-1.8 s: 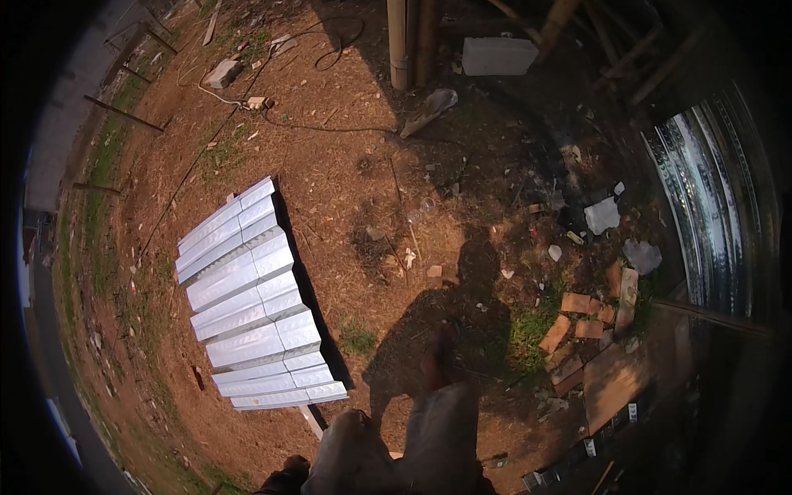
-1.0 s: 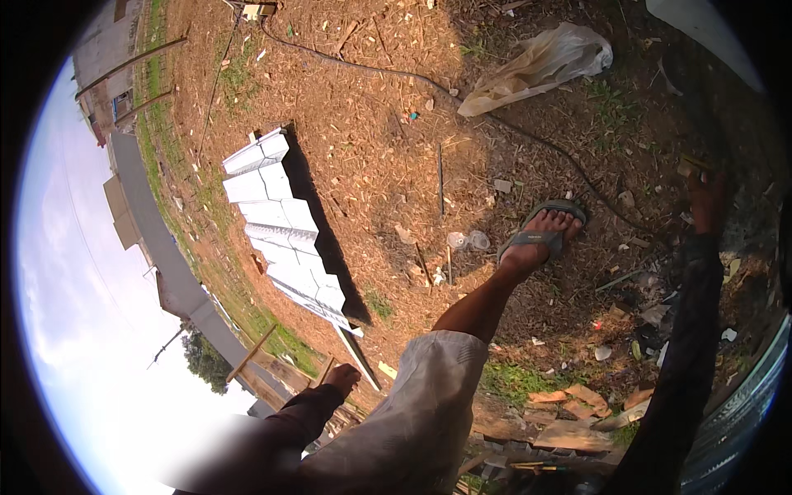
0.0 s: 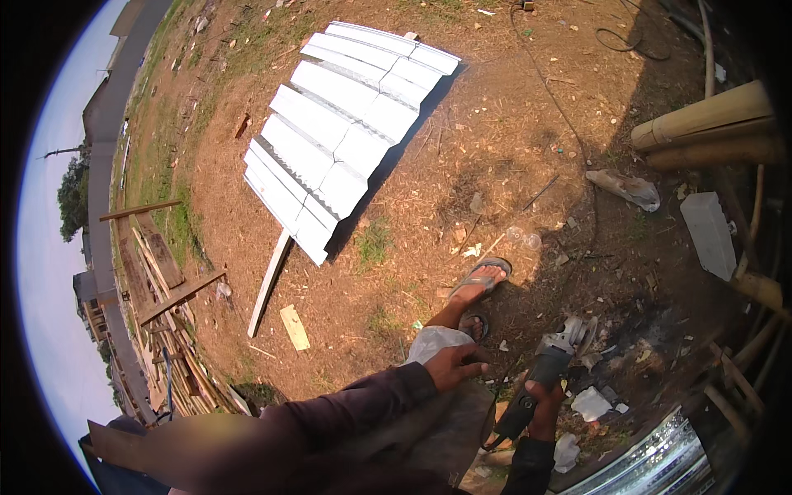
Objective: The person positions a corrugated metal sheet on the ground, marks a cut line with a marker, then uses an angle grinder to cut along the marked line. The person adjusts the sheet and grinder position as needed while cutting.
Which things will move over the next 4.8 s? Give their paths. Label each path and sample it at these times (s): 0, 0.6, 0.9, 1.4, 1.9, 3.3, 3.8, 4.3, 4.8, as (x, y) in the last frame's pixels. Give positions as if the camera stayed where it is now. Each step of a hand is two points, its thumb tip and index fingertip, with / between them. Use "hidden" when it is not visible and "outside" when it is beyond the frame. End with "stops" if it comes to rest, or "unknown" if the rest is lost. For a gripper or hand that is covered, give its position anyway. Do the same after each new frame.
angle grinder: (540, 377) (317, 382) (272, 371) (279, 420) (250, 348) (275, 317) (261, 297) (260, 291) (258, 291)
short corrugated metal sheet: (324, 130) (324, 130) (324, 130) (324, 130) (324, 130) (324, 130) (304, 145) stops
black power cord: (592, 241) (295, 260) (273, 291) (243, 330) (269, 288) (290, 256) (283, 261) stops
left hand: (480, 370)/(478, 360) (302, 409)/(323, 415) (267, 384)/(285, 389) (257, 397)/(269, 399) (254, 320)/(259, 316) (306, 203)/(309, 202) (314, 180)/(328, 185) (321, 178)/(332, 187) (314, 174)/(322, 183)
right hand: (534, 383)/(539, 368) (359, 398)/(359, 362) (311, 387)/(314, 365) (295, 438)/(311, 407) (274, 364)/(279, 351) (284, 329)/(280, 321) (271, 313)/(271, 308) (269, 307)/(269, 303) (267, 307)/(267, 303)

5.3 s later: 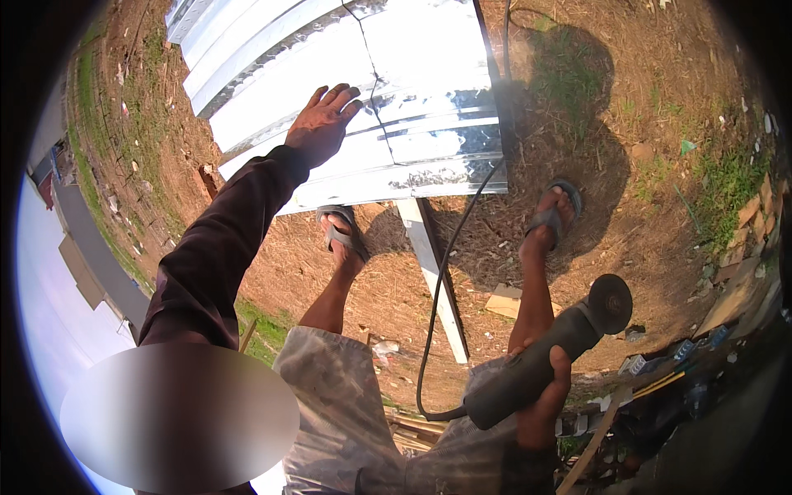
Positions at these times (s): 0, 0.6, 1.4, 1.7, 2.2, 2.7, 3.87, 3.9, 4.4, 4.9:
angle grinder: (544, 358) (546, 354) (577, 352) (578, 354) (562, 354) (572, 353) (530, 348) (529, 349) (533, 339) (527, 345)
short corrugated metal sheet: (282, 80) (282, 80) (282, 80) (282, 80) (297, 81) (293, 69) (342, 120) (341, 120) (310, 97) (305, 89)
black power cord: (447, 254) (447, 265) (469, 258) (484, 275) (478, 257) (479, 253) (470, 315) (469, 315) (478, 277) (471, 296)
left hand: (339, 118)/(359, 101) (302, 215)/(306, 218) (456, 196)/(461, 191) (505, 200)/(502, 194) (395, 109)/(410, 88) (382, 102)/(402, 93) (259, 191)/(261, 190) (259, 191)/(261, 190) (250, 199)/(253, 201) (237, 209)/(242, 214)
right hand: (563, 349)/(542, 340) (565, 337)/(547, 329) (592, 345)/(565, 341) (593, 347)/(561, 345) (577, 350)/(549, 345) (580, 348)/(556, 341) (544, 325)/(529, 331) (542, 325)/(527, 330) (541, 329)/(523, 326) (535, 333)/(523, 331)

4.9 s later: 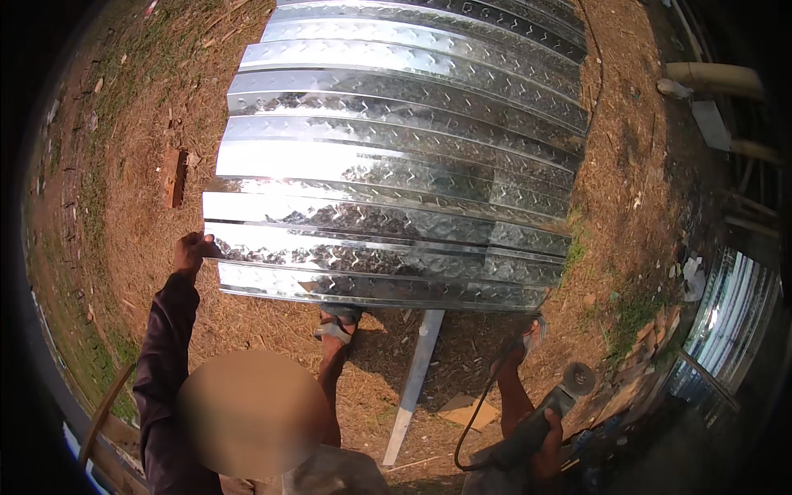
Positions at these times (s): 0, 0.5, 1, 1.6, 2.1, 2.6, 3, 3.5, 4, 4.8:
angle grinder: (541, 422) (536, 417) (592, 403) (655, 389) (624, 392) (646, 439) (685, 476) (681, 484) (543, 412) (545, 387)
short corrugated metal sheet: (365, 155) (354, 173) (365, 257) stops
black power cord: (485, 396) (483, 405) (571, 368) (631, 367) (584, 374) (586, 382) (604, 379) hidden (501, 234) (260, 328)
left hand: (209, 236)/(208, 245) (249, 297)/(240, 279) (588, 462)/(560, 436) (643, 441)/(621, 416) (584, 470)/(591, 424) outside/(589, 487) (608, 357)/(610, 347) unknown
right hand: (550, 412)/(534, 415) (540, 412)/(530, 410) (601, 412)/(593, 392) (669, 387)/(656, 373) (645, 385)/(627, 371) (667, 424)/(653, 414) (699, 473)/(681, 458) (698, 485)/(687, 444) (551, 403)/(561, 369) (556, 370)/(556, 350)

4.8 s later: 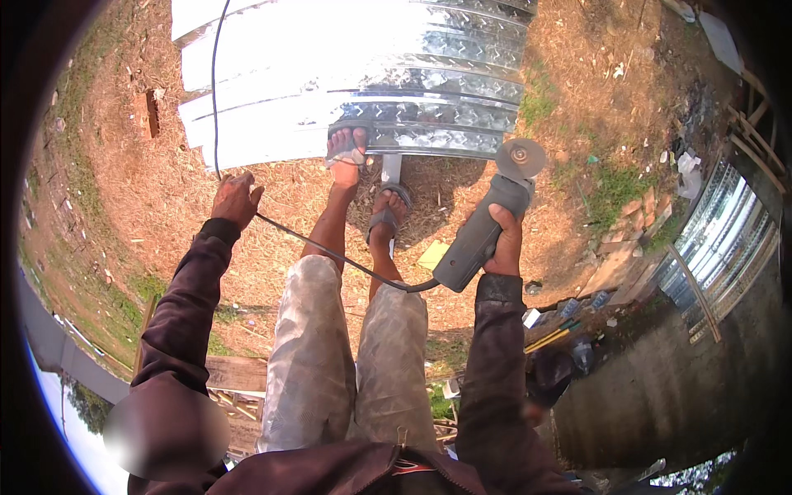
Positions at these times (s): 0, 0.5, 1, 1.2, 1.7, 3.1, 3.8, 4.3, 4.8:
angle grinder: (486, 226) (471, 195) (457, 206) (456, 205) (459, 202) (460, 195) (455, 197) (458, 189) (460, 185)
black power cord: (235, 200) (353, 169) (381, 192) (382, 185) (402, 179) (398, 163) (391, 157) (386, 152) (386, 150)
left hand: (267, 187)/(255, 185) (451, 206)/(444, 199) (469, 235)/(466, 226) (468, 233)/(466, 222) (472, 227)/(470, 216) (471, 222)/(470, 213) (466, 224)/(466, 218) (467, 216)/(466, 209) (469, 214)/(470, 211)
right hand: (493, 209)/(499, 192) (466, 181)/(486, 165) (448, 195)/(469, 179) (445, 192)/(466, 174) (448, 189)/(467, 171) (449, 186)/(471, 165) (445, 189)/(466, 171) (446, 179)/(467, 161) (448, 176)/(469, 159)

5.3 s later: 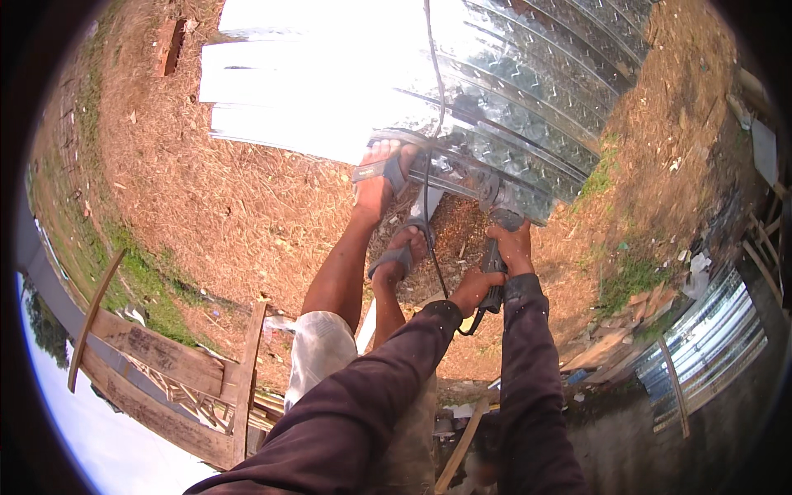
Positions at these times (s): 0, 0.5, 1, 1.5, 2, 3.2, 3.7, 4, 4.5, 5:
angle grinder: (499, 245) (499, 244) (499, 244) (496, 244) (495, 246) (487, 257) (485, 256) (478, 256) (480, 270) (493, 246)
left hand: (504, 279)/(502, 275) (504, 277)/(502, 273) (506, 276)/(504, 273) (504, 277)/(502, 274) (503, 278)/(502, 274) (493, 287)/(492, 284) (493, 286)/(493, 283) (481, 286)/(484, 287) (482, 302)/(483, 297) (500, 281)/(500, 275)
right hand: (490, 230)/(517, 217) (490, 229)/(518, 215) (491, 227)/(515, 213) (488, 231)/(515, 213) (488, 233)/(512, 216) (479, 243)/(506, 232) (478, 242)/(502, 230) (467, 246)/(490, 237) (474, 255)/(500, 245) (487, 233)/(514, 220)

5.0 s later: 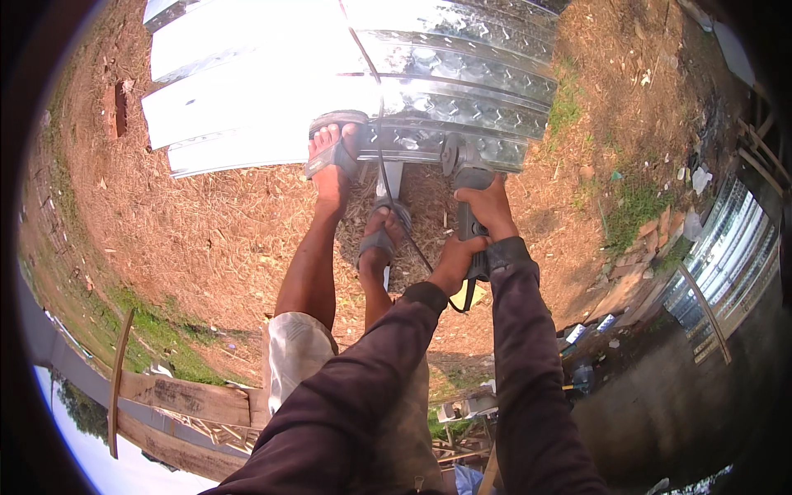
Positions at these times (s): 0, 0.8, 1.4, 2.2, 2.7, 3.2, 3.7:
black power cord: (381, 148) (385, 127) (389, 103) (388, 93) stops
left hand: (485, 240)/(485, 234) (485, 234)/(485, 231) (484, 231)/(487, 231) (487, 229)/(489, 229) stops

